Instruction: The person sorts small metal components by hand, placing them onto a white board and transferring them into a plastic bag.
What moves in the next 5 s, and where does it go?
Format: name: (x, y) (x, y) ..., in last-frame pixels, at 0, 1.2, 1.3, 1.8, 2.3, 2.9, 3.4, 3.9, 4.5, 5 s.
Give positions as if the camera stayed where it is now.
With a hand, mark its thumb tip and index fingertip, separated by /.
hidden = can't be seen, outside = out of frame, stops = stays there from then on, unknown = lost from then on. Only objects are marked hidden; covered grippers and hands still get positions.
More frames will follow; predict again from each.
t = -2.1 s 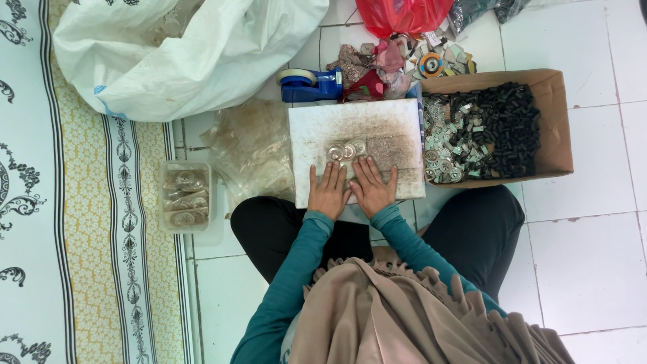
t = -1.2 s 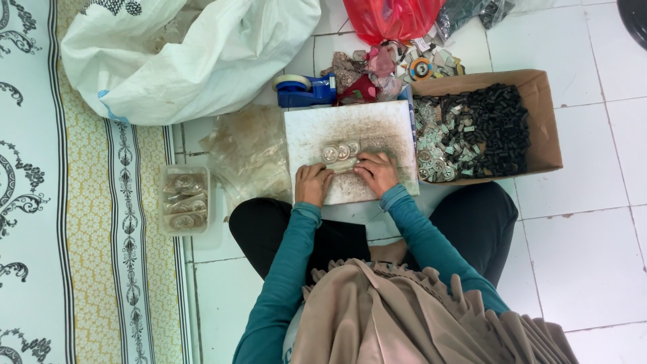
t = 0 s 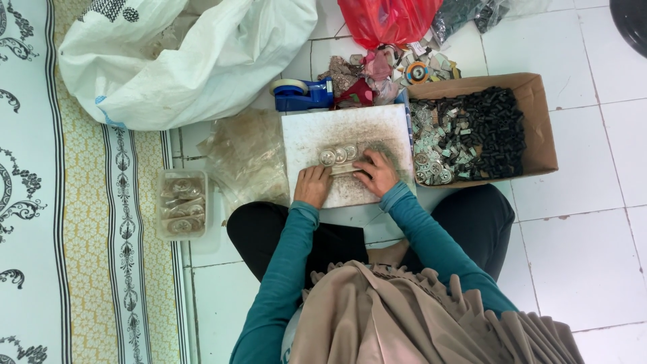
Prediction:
left hand: (331, 175)/(330, 170) (323, 164)/(325, 160) (323, 166)/(330, 160) (324, 163)/(336, 159) (318, 161)/(333, 156) stops
right hand: (355, 172)/(354, 164) (354, 160)/(363, 162) (353, 160)/(364, 163) (358, 147)/(362, 146) (325, 78)/(322, 73) (321, 80)/(325, 82) (316, 82)/(322, 83) (333, 80)/(337, 79) (340, 84)/(347, 84) (339, 88)/(341, 87)

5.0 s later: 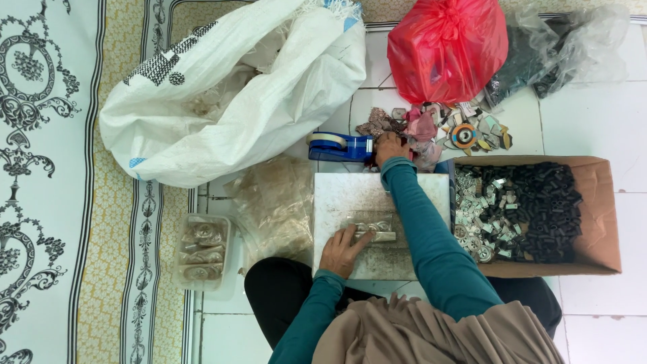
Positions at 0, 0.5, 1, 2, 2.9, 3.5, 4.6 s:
clear plastic packet of metal discs: (373, 231) (374, 233) (376, 234) (378, 237) (376, 239) (375, 239) (353, 254)
strip of clear tape: hidden (392, 137) (408, 217) (376, 229) hidden hidden hidden
left hand: (351, 238)/(371, 235) (352, 238)/(372, 234) (356, 238)/(373, 236) (360, 242)/(370, 235) (362, 243)/(376, 238) (368, 248)/(378, 251) (347, 264)/(347, 253)
right hand: (380, 145)/(383, 143) (394, 136)/(396, 137) (411, 225)/(409, 226) (386, 243)/(381, 236) (394, 249)/(381, 236) (393, 241)/(374, 226) (370, 243)/(369, 241)

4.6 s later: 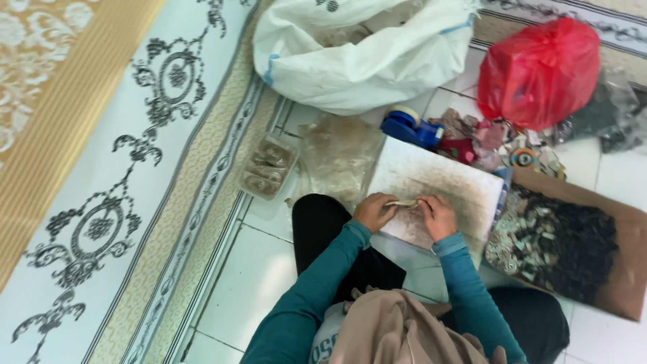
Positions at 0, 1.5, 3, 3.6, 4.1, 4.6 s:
pink and red cloth rag: (473, 144) (473, 144) (434, 194) (450, 225) (406, 250) (432, 211)
left hand: (396, 208)/(398, 200) (301, 178)/(304, 165) (420, 183)/(430, 183) (453, 217)/(473, 222) (412, 199)/(442, 193) (437, 220)/(463, 224)
right hand: (420, 199)/(418, 198) (340, 183)/(335, 173) (472, 236)/(456, 222) (446, 235)/(466, 202) (399, 297)/(386, 278) (441, 228)/(456, 204)

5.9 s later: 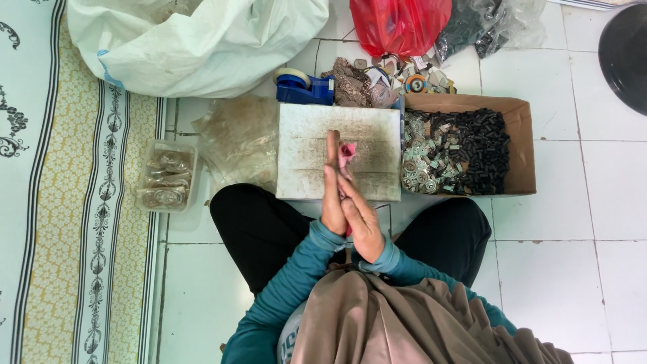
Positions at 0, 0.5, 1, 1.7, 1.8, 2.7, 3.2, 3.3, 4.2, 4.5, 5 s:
pink and red cloth rag: (346, 167) (350, 246) (347, 221) (339, 185) (341, 179) (357, 128) (358, 70) stops
left hand: (326, 165)/(332, 132) (324, 195)/(317, 172) (321, 174)/(356, 169) (353, 184)/(369, 182) (360, 190)/(376, 191) (374, 112)/(374, 112) (409, 111)/(409, 102) (420, 130)/(423, 121) (400, 173)/(402, 165) (418, 159)/(418, 154) (385, 123)/(386, 119)
right hand: (341, 204)/(334, 181) (319, 204)/(307, 186) (351, 196)/(338, 186) (339, 213)/(340, 182) (359, 190)/(355, 164) (384, 123)/(391, 112) (444, 130)/(444, 121) (447, 146)/(448, 138) (421, 169)/(419, 162) (425, 158)/(426, 154) (387, 126)/(393, 121)

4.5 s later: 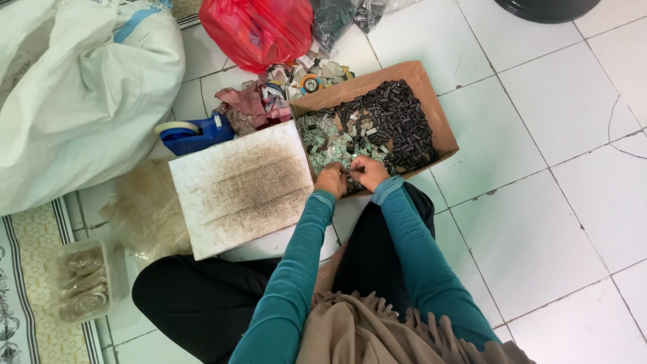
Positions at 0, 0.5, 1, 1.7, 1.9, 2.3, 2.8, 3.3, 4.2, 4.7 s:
round silver metal disc: hidden (286, 161) (241, 174) (245, 180) stops
round silver metal disc: hidden hidden hidden hidden hidden hidden (348, 178) (343, 177) (245, 194) (249, 193)
left hand: (342, 178)/(341, 172) (281, 165)/(281, 161) (230, 187)/(229, 172) (286, 182)/(292, 170) (336, 186)/(339, 164) (344, 193)/(343, 170) (340, 179)/(343, 173) (340, 182)/(343, 176) (239, 202)/(234, 193) (240, 203)/(238, 196)
right hand: (350, 173)/(350, 168) (290, 163)/(295, 155) (244, 168)/(249, 165) (307, 161)/(308, 155) (342, 178)/(343, 171) (350, 195)/(351, 189) (354, 180)/(349, 171) (346, 180)/(349, 178) (240, 197)/(251, 191) (237, 187)/(257, 178)

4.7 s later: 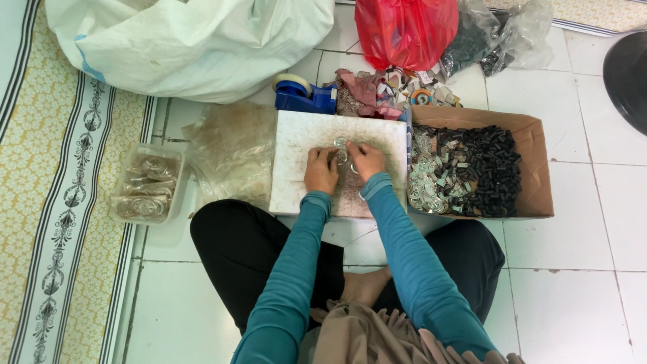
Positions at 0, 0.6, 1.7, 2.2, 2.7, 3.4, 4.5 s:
round silver metal disc: hidden hidden hidden hidden hidden (449, 178) (340, 177)
round silver metal disc: hidden hidden hidden hidden hidden (443, 180) (332, 188)
left hand: (336, 159)/(336, 152) (336, 168)/(332, 162) (429, 197)/(438, 188) (424, 198)/(421, 186) (430, 189)/(436, 177) (445, 177)/(444, 171) (331, 188)/(334, 175)
right hand: (346, 142)/(357, 145) (345, 164)/(347, 155) (447, 184)/(448, 178) (427, 196)/(423, 187) (435, 184)/(434, 178) (454, 175)/(455, 168) (343, 180)/(345, 167)

